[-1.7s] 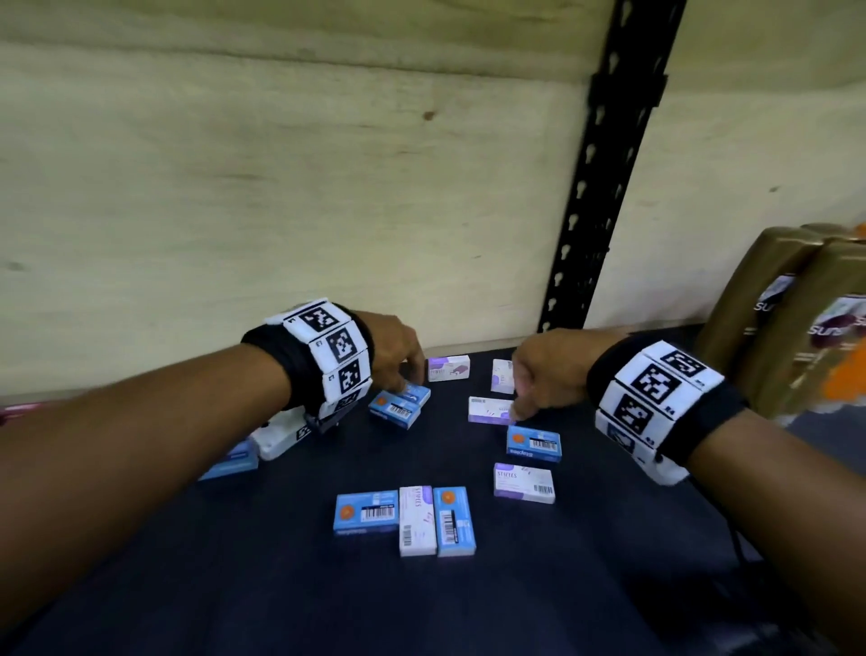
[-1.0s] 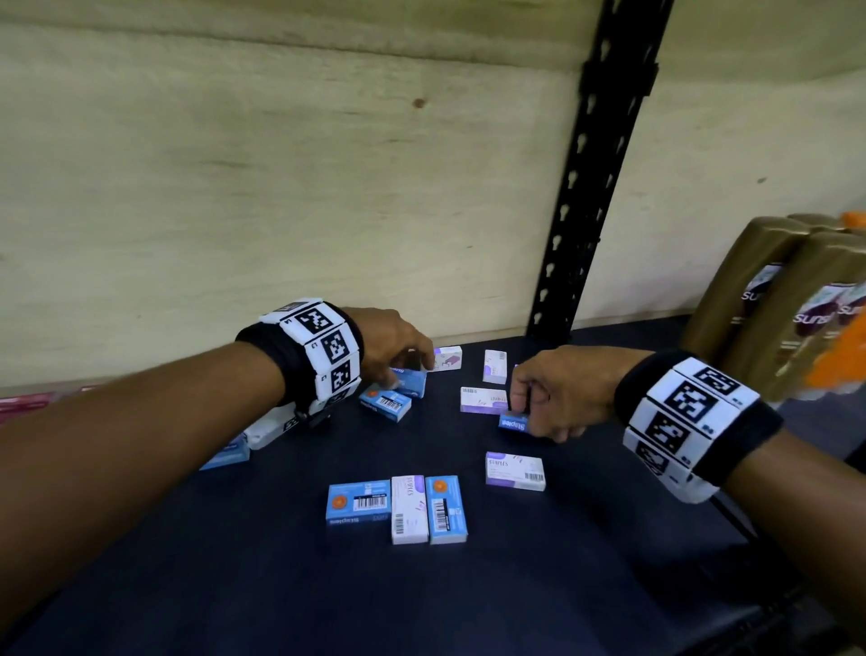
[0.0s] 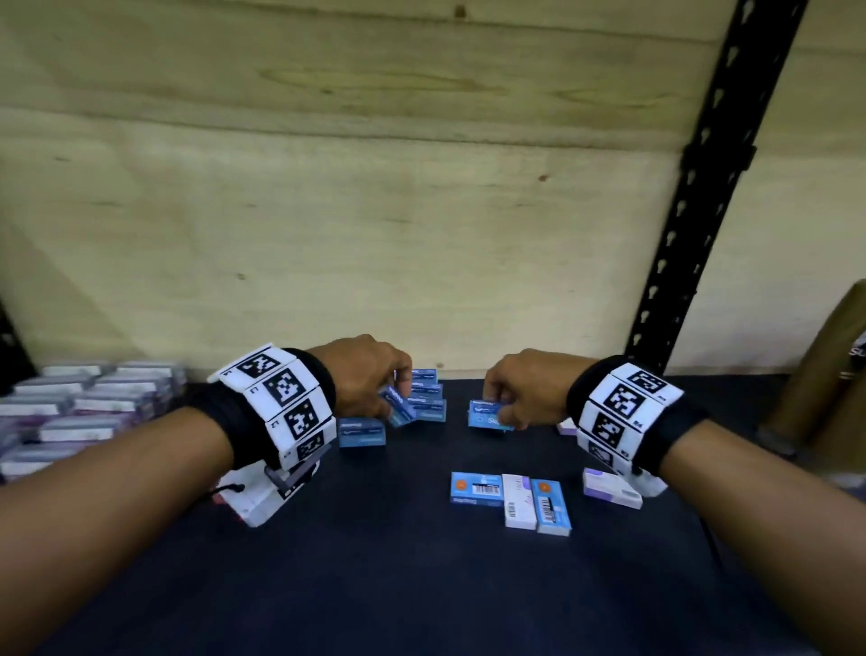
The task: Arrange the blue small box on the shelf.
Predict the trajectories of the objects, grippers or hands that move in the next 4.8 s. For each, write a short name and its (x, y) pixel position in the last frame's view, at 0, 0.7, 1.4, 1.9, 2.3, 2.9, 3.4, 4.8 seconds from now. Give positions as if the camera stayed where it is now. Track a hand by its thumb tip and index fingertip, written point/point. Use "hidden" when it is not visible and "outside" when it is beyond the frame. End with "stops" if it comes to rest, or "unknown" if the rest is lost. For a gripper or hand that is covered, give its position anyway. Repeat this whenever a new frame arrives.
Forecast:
small blue staples box: (398, 406) (360, 457) hidden hidden hidden hidden hidden (356, 458)
small blue staples box: (489, 415) (426, 430) hidden hidden (431, 428) stops
small blue staples box: (476, 488) (476, 488) (476, 488) (476, 489) (476, 484) (470, 479) (425, 484) (360, 490)
small blue staples box: (549, 506) (549, 506) (549, 506) (550, 506) (548, 477) (547, 459) (531, 431) (431, 453)
left hand: (396, 412)/(407, 395) (344, 461)/(354, 441) (461, 494)/(457, 457) (475, 512)/(458, 483) (471, 485)/(465, 485) (467, 468)/(455, 472) (420, 470)/(409, 474) (351, 487)/(332, 480)
right hand: (497, 415)/(490, 407) (438, 427)/(431, 415) (524, 474)/(518, 450) (564, 548)/(546, 480) (557, 483)/(555, 491) (555, 441)/(550, 459) (514, 430)/(510, 419) (483, 433)/(490, 408)

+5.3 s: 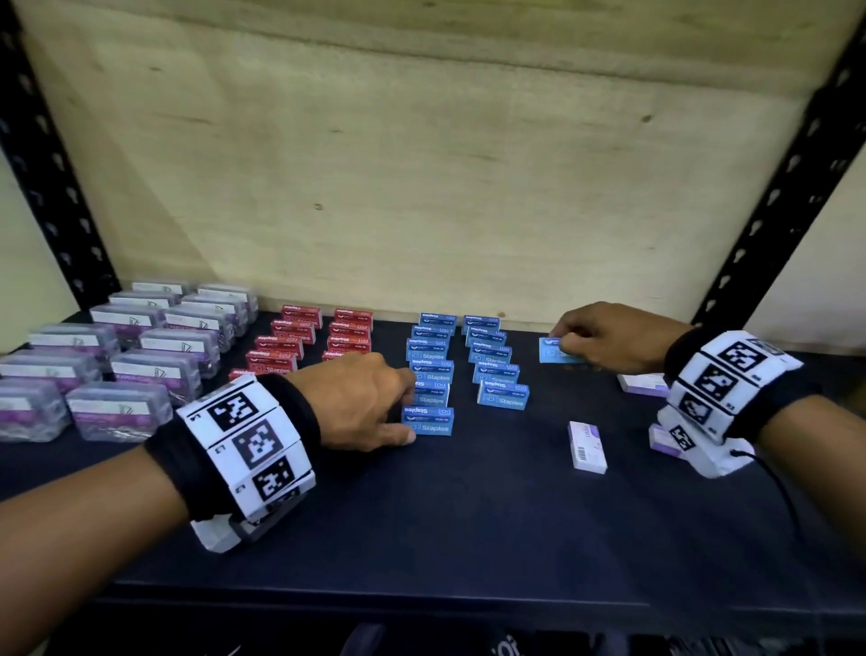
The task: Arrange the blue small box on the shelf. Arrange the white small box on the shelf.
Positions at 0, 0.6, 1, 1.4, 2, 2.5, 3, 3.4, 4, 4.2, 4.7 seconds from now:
small blue staples box: (559, 350) (507, 420) (497, 424) stops
small white and purple box: (600, 344) (600, 344) (600, 344) (600, 344) (600, 344) (602, 340) (580, 339) (582, 339) (591, 335) stops
small white and purple box: (654, 359) (654, 359) (654, 359) (654, 359) (654, 359) (656, 358) (634, 348) (635, 340) (637, 338) stops
left hand: (422, 431)/(410, 399) (425, 425)/(411, 393) (424, 428)/(413, 393) (451, 379)/(419, 361) (591, 325)/(574, 314) (598, 334)/(589, 328) (578, 334)/(570, 329) (575, 334)/(570, 326) (599, 341)/(582, 303) (662, 331)/(648, 302) (645, 386)/(619, 370)
right hand: (563, 340)/(553, 351) (517, 414)/(503, 407) (506, 422)/(494, 415) (620, 349)/(605, 348) (664, 360)/(640, 343) (658, 363)/(641, 352) (644, 357)/(632, 350) (639, 342)/(632, 346) (656, 337)/(652, 330) (682, 363)/(688, 359) (700, 396)/(695, 375)

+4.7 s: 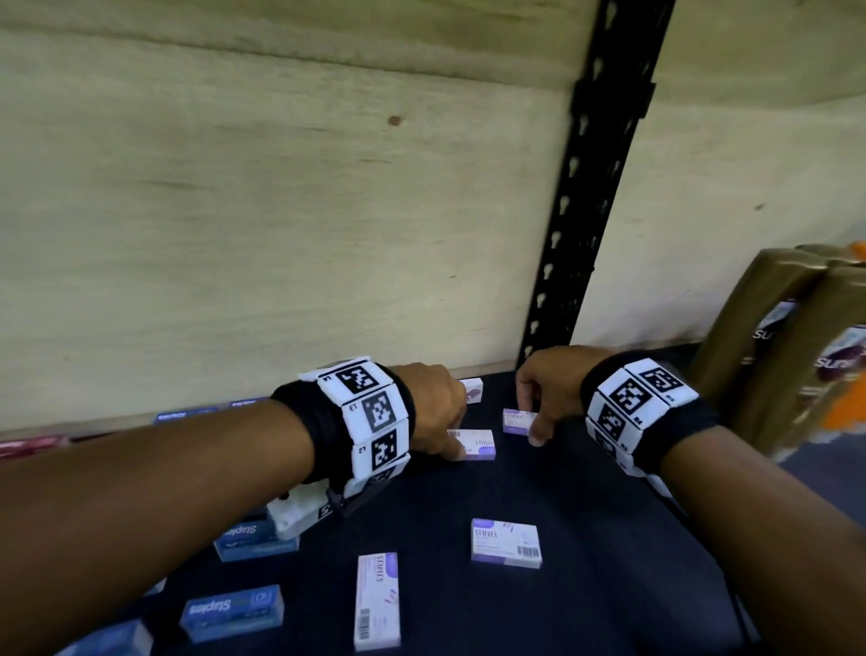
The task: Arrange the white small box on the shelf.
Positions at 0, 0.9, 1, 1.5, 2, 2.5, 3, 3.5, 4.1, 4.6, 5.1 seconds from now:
small white and purple box: (474, 444) (471, 456) (467, 457) (429, 449) (393, 432) (391, 433) (389, 445) stops
small white and purple box: (520, 422) (518, 420) (513, 420) (491, 430) (471, 416) (471, 417) (468, 428) stops
small white and purple box: (377, 601) (377, 601) (377, 601) (377, 601) (377, 601) (377, 601) (377, 601) (371, 589) (405, 557) (410, 541) (407, 465)
small white and purple box: (506, 542) (506, 542) (506, 542) (506, 542) (506, 542) (506, 542) (506, 542) (499, 544) (501, 509) (500, 512) (499, 448)
left hand: (468, 454)/(440, 435) (462, 449)/(486, 448) (455, 450)/(488, 462) (442, 445)/(418, 430) (406, 428)/(384, 408) (389, 442)/(383, 415) (368, 563)/(416, 536) (357, 601)/(387, 562) (391, 556)/(414, 522) (388, 549)/(411, 523) (393, 451)/(382, 434)
right hand: (534, 444)/(528, 416) (512, 419)/(507, 418) (512, 417)/(506, 416) (490, 425)/(489, 419) (472, 403)/(475, 398) (470, 416)/(476, 396) (497, 511)/(512, 467) (510, 591)/(506, 527) (504, 507)/(501, 510) (505, 518)/(504, 513) (508, 442)/(500, 434)

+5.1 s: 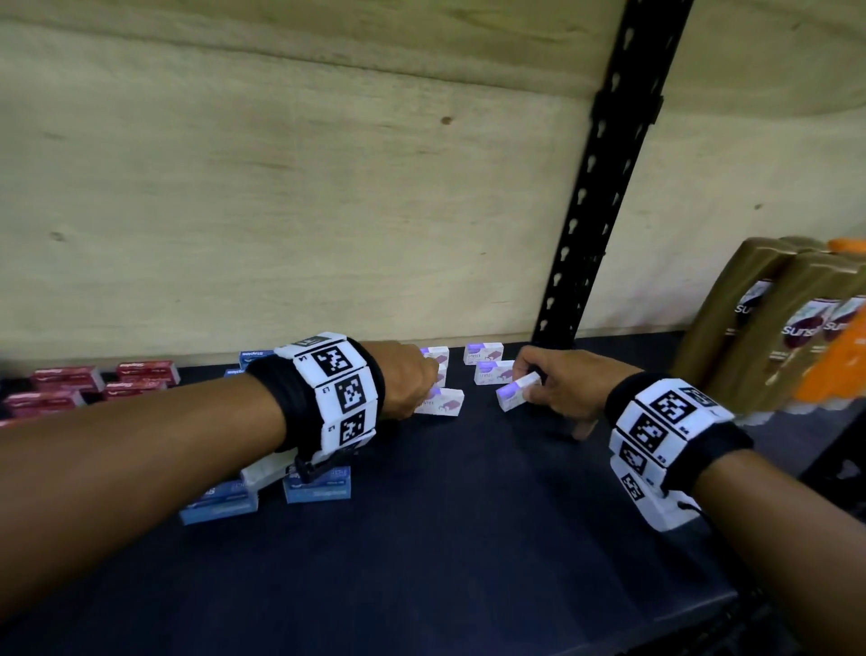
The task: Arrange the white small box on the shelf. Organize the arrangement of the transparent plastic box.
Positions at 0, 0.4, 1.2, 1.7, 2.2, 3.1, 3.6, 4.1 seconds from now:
small white and purple box: (517, 392) (493, 391) (500, 389) hidden hidden hidden hidden hidden
left hand: (432, 387)/(421, 376) (429, 383)/(422, 376) (422, 371)/(407, 341) (49, 331)/(39, 324) outside outside outside outside
right hand: (525, 388)/(518, 382) (497, 386)/(500, 376) (512, 396)/(516, 365) (182, 400)/(211, 385) outside outside outside outside

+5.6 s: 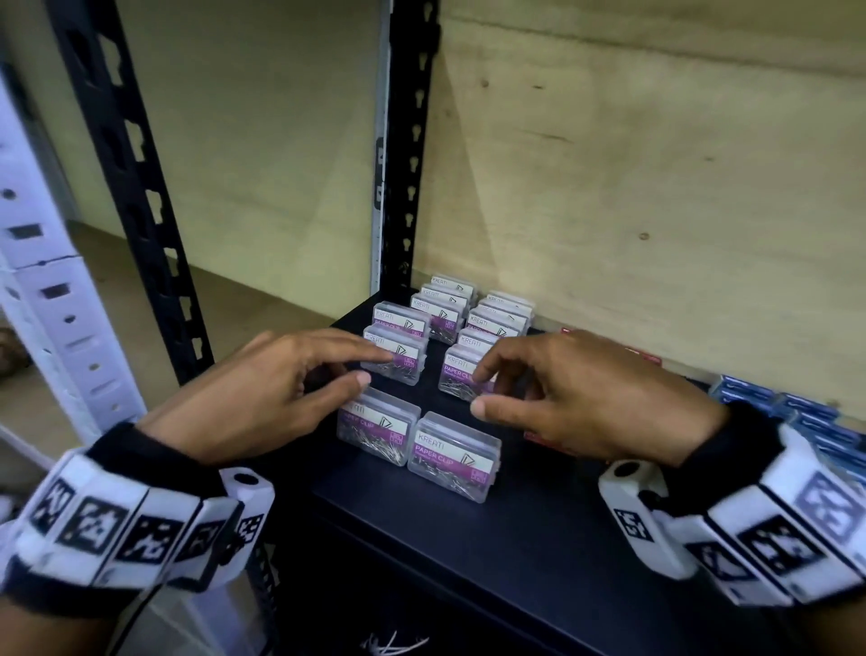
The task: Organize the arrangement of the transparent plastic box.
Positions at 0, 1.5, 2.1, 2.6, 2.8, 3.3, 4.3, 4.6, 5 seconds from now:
clear plastic paper clip box: (396, 356) (389, 372) (389, 392) stops
clear plastic paper clip box: (464, 375) (470, 399) (470, 418) stops
clear plastic paper clip box: (401, 322) (401, 322) (401, 322) (401, 322) (401, 322) (401, 322) (402, 330) (400, 330) (399, 354)
clear plastic paper clip box: (478, 342) (478, 342) (478, 342) (478, 342) (478, 342) (478, 342) (483, 357) (483, 358) (483, 376)
left hand: (379, 387)/(410, 355) (385, 357)/(417, 349) (376, 376)/(417, 377) (424, 424)/(429, 383) (385, 472)/(425, 392) (380, 456)/(417, 389) (391, 317)/(413, 302) (390, 313)/(412, 308) (391, 336)/(413, 329)
right hand: (464, 405)/(468, 380) (484, 402)/(474, 378) (483, 421)/(465, 400) (461, 448)/(461, 397) (460, 477)/(452, 392) (455, 475)/(445, 391) (489, 352)/(497, 334) (489, 353)/(492, 335) (485, 368)/(487, 350)

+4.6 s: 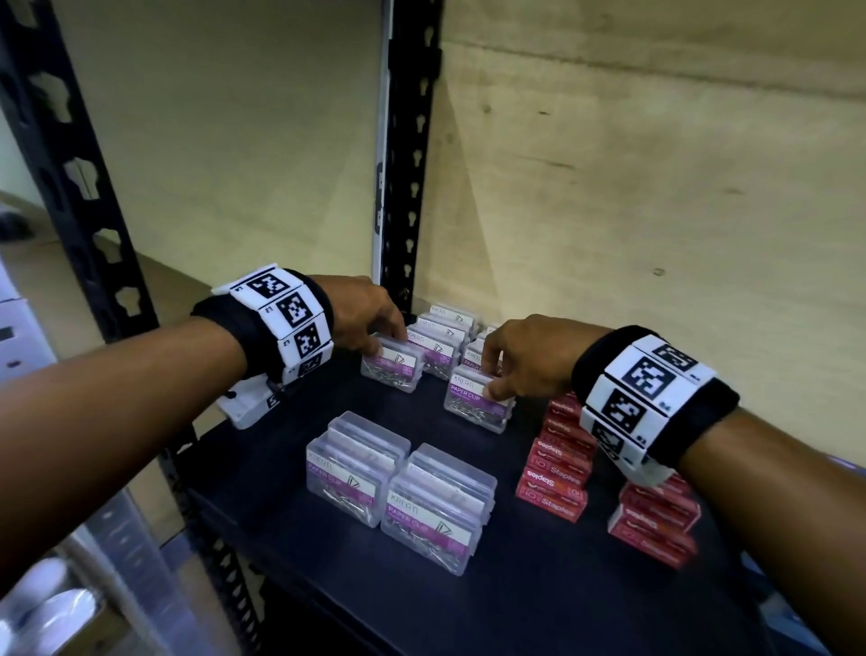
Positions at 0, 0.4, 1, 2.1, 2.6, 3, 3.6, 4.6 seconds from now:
clear plastic paper clip box: (392, 364) (387, 392) (385, 416) stops
clear plastic paper clip box: (478, 399) (475, 423) (461, 453) stops
clear plastic paper clip box: (433, 353) (433, 353) (433, 353) (433, 353) (429, 353) (430, 354) (418, 361) (396, 396)
clear plastic paper clip box: (472, 357) (472, 357) (472, 357) (472, 357) (490, 371) (491, 369) (490, 377) (472, 425)
left hand: (380, 348)/(405, 342) (377, 374)/(402, 367) (372, 403)/(407, 399) (393, 403)/(416, 398) (429, 325)/(436, 323) (431, 338)/(436, 331) (410, 349)/(420, 338) (382, 384)/(413, 385)
right hand: (482, 396)/(488, 375) (474, 416)/(478, 394) (464, 457)/(463, 433) (460, 445)/(460, 432) (499, 358)/(509, 352) (493, 366)/(506, 356) (495, 381)/(499, 358) (477, 430)/(474, 402)

